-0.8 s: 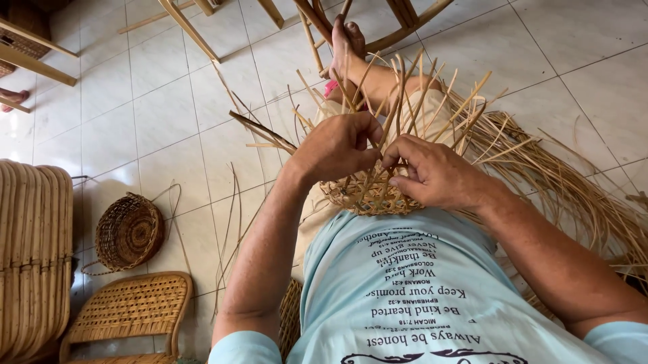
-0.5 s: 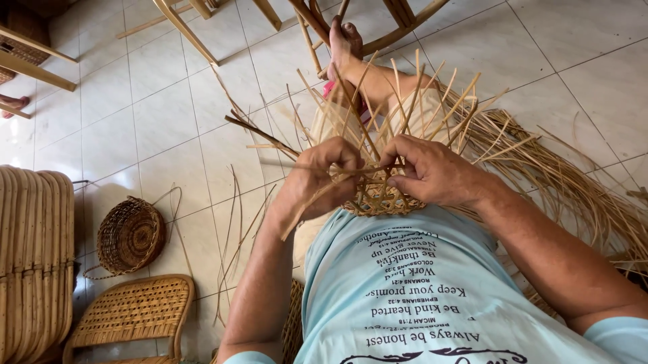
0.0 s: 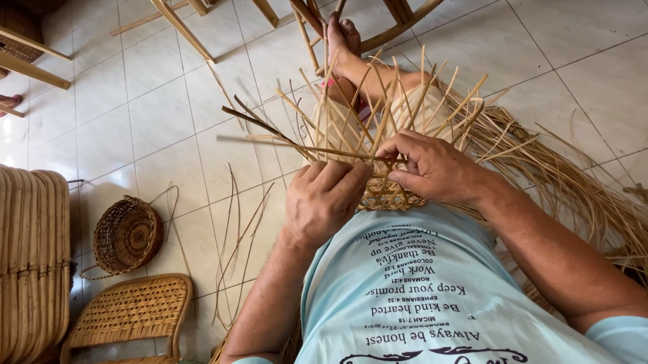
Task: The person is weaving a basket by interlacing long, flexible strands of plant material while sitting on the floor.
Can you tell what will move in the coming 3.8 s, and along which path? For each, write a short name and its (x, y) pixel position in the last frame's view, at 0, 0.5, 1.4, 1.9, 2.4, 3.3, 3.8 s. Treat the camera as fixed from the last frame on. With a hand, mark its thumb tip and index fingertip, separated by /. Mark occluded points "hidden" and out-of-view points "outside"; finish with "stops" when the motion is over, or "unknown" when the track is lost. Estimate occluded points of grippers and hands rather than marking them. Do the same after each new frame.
left hand: (363, 171)/(367, 170) (369, 163)/(372, 160) (383, 173)/(379, 164) (384, 164)/(389, 158) (397, 164)/(393, 167) (377, 167)/(388, 152) (380, 172)/(380, 164)
right hand: (391, 174)/(383, 156) (394, 176)/(386, 160) (390, 178)/(390, 158) (396, 177)/(398, 151) (399, 162)/(389, 156) (404, 164)/(381, 123) (410, 172)/(396, 127)

